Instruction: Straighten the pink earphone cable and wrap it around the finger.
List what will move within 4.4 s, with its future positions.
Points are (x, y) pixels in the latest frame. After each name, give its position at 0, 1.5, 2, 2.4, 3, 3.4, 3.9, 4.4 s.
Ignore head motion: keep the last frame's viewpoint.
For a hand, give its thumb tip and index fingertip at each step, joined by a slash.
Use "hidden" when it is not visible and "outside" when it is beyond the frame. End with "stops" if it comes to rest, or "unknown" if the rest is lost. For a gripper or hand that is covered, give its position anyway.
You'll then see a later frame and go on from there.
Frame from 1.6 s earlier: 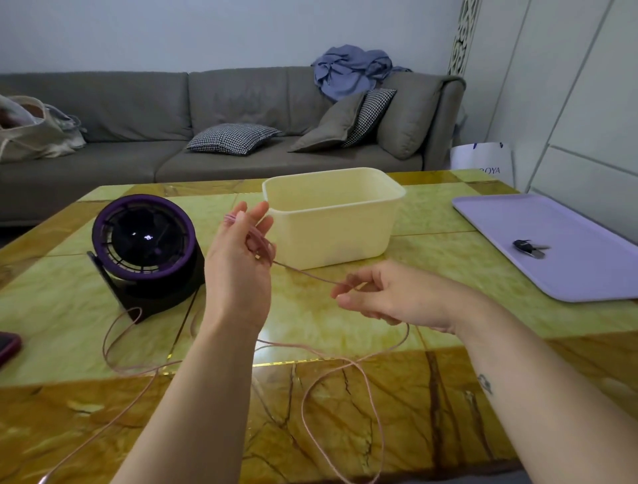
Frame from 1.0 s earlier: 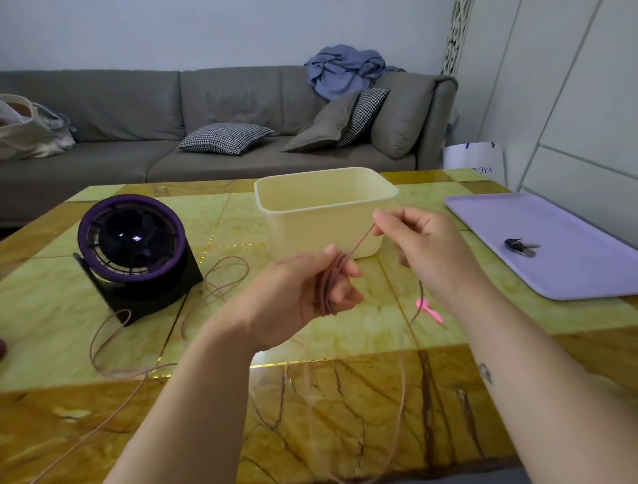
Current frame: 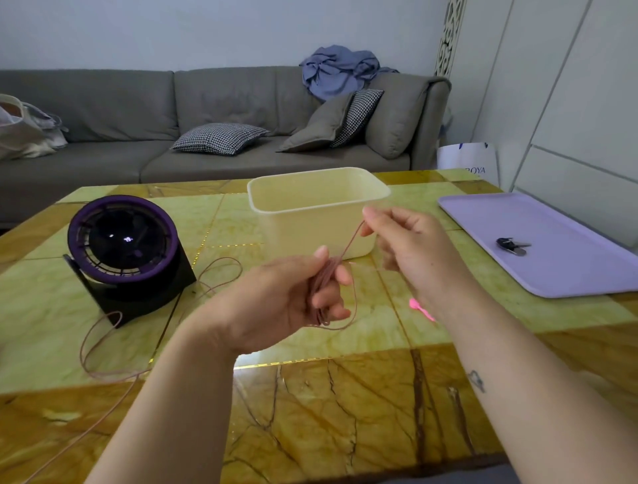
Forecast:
pink earphone cable: (323, 285) (270, 240) (318, 293) (255, 234) (306, 259) (282, 231) (266, 262) (195, 250)
left hand: (331, 247)/(350, 281) (259, 209)/(284, 203) (334, 247)/(357, 277) (231, 206)/(254, 195) (297, 215)/(333, 214) (292, 233)/(308, 239) (263, 212)/(277, 226) (165, 221)/(177, 223)
right hand: (361, 207)/(362, 238) (298, 290)/(300, 300) (325, 240)/(338, 264) (302, 285)/(297, 301) (324, 245)/(319, 273) (299, 292)/(295, 299) (353, 244)/(336, 242) (349, 277)/(333, 285)

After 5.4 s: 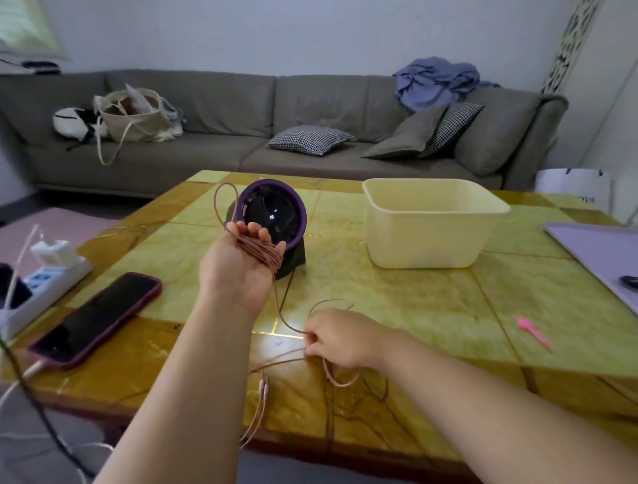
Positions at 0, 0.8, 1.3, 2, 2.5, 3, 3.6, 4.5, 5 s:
pink earphone cable: (259, 251) (355, 261) (365, 267) (385, 230) (401, 248) (361, 227) (429, 254) (432, 253) (428, 259)
left hand: (238, 223)/(249, 221) (350, 225)/(359, 230) (365, 232)/(373, 238) (397, 224)/(382, 248) (397, 248)/(400, 273) (340, 194)/(368, 183) (429, 216)/(473, 224) (433, 215)/(470, 220) (416, 230)/(434, 263)
right hand: (305, 343)/(311, 347) (567, 192)/(557, 199) (449, 304)/(453, 265) (412, 237)/(400, 228) (463, 183)/(430, 193) (382, 278)/(378, 297) (441, 225)/(440, 250) (431, 230)/(427, 264) (432, 251)/(432, 269)

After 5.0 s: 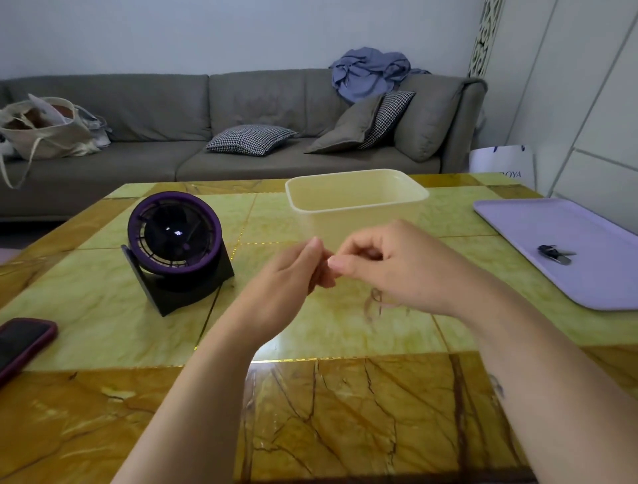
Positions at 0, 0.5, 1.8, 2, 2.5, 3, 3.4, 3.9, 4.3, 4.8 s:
pink earphone cable: (327, 265) (309, 244) (310, 258) (337, 277) (338, 280) (320, 281) (339, 285) (341, 282) (337, 274) (346, 262)
left hand: (314, 234)/(339, 267) (295, 212)/(331, 205) (299, 222)/(333, 233) (334, 241)/(352, 289) (331, 232)/(349, 265) (310, 231)/(322, 264) (325, 228)/(343, 269) (336, 266)/(346, 260) (329, 257)/(330, 211) (360, 255)/(337, 211)
right hand: (325, 258)/(328, 277) (323, 263)/(322, 293) (317, 295)/(317, 310) (332, 274)/(349, 296) (343, 223)/(334, 264) (330, 251)/(317, 273) (342, 268)/(337, 280) (345, 262)/(348, 283) (341, 258)/(338, 283) (352, 248)/(346, 267)

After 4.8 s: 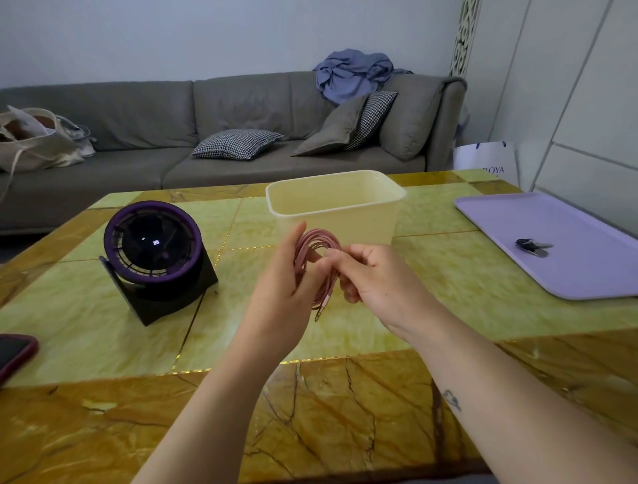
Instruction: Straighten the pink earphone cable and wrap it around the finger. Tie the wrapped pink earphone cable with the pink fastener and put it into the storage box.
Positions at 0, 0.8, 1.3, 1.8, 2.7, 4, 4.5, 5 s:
pink earphone cable: (319, 264) (336, 283) (337, 293) (358, 316) (395, 286) (370, 267) (335, 265) (258, 259)
pink cable fastener: hidden hidden hidden hidden (447, 311) (394, 279) (355, 277) (304, 303)
left hand: (331, 257)/(309, 214) (327, 299)/(340, 255) (338, 306)/(332, 315) (379, 330)/(374, 345) (400, 290)/(387, 298) (386, 273)/(402, 279) (351, 271)/(360, 290) (278, 256)/(291, 268)
right hand: (324, 250)/(319, 269) (329, 273)/(344, 282) (330, 275)/(333, 272) (358, 307)/(355, 300) (403, 265)/(392, 262) (385, 279)/(385, 277) (345, 271)/(343, 276) (317, 306)/(311, 296)

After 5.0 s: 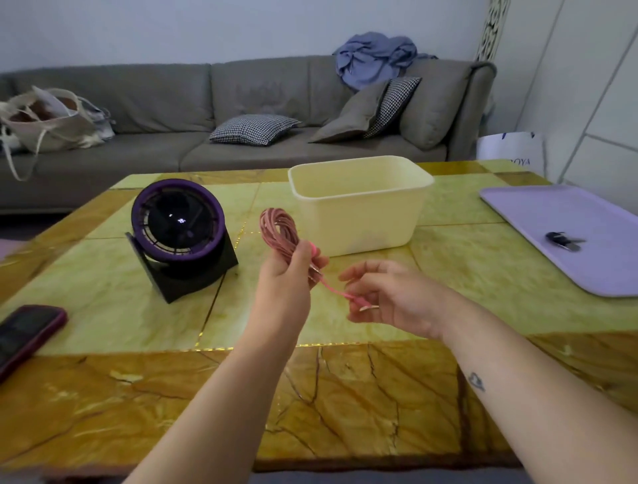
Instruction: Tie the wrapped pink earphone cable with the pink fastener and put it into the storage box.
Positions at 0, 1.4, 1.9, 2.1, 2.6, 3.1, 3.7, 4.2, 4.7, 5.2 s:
pink earphone cable: (285, 239) (347, 310) (344, 283) (332, 261) (366, 275) (362, 321) (360, 322) (355, 266) (350, 276) (348, 266)
pink cable fastener: (332, 285) (340, 282) (345, 272) (335, 259) (357, 266) (362, 288) (371, 288) (367, 262) (362, 266) (372, 260)
left hand: (305, 237)/(318, 250) (364, 301)/(376, 307) (344, 273)/(360, 278) (329, 258)/(348, 262) (369, 262)/(392, 269) (367, 295)/(379, 320) (365, 290)/(359, 315) (367, 278)/(319, 227) (373, 280)/(382, 275) (362, 248)/(381, 259)
right hand: (343, 289)/(337, 280) (346, 273)/(325, 278) (352, 270)/(329, 245) (358, 259)/(345, 248) (376, 261)/(368, 251) (360, 294)/(349, 278) (361, 288)/(348, 286) (365, 264)/(359, 258) (366, 267)/(358, 262) (360, 264)/(359, 252)

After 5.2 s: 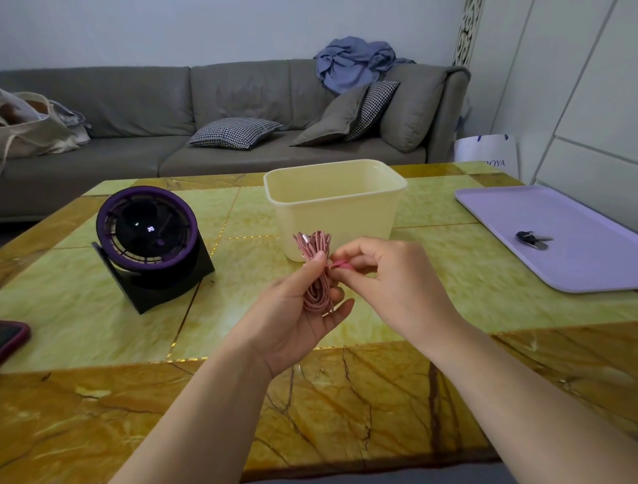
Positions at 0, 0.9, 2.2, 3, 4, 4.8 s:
pink earphone cable: (316, 271) (313, 282) (328, 275) (306, 283) (314, 284) (306, 284)
pink cable fastener: (339, 265) (328, 287) (340, 277) (327, 280) (326, 273) (323, 273)
left hand: (330, 253)/(349, 264) (332, 281)/(338, 281) (346, 284)/(358, 268) (333, 268)/(336, 266) (332, 269)/(337, 268) (324, 270)/(327, 274)
right hand: (329, 270)/(328, 257) (326, 293)/(320, 285) (339, 263)/(343, 270) (319, 290)/(324, 278) (329, 279)/(330, 274) (329, 274)/(329, 270)

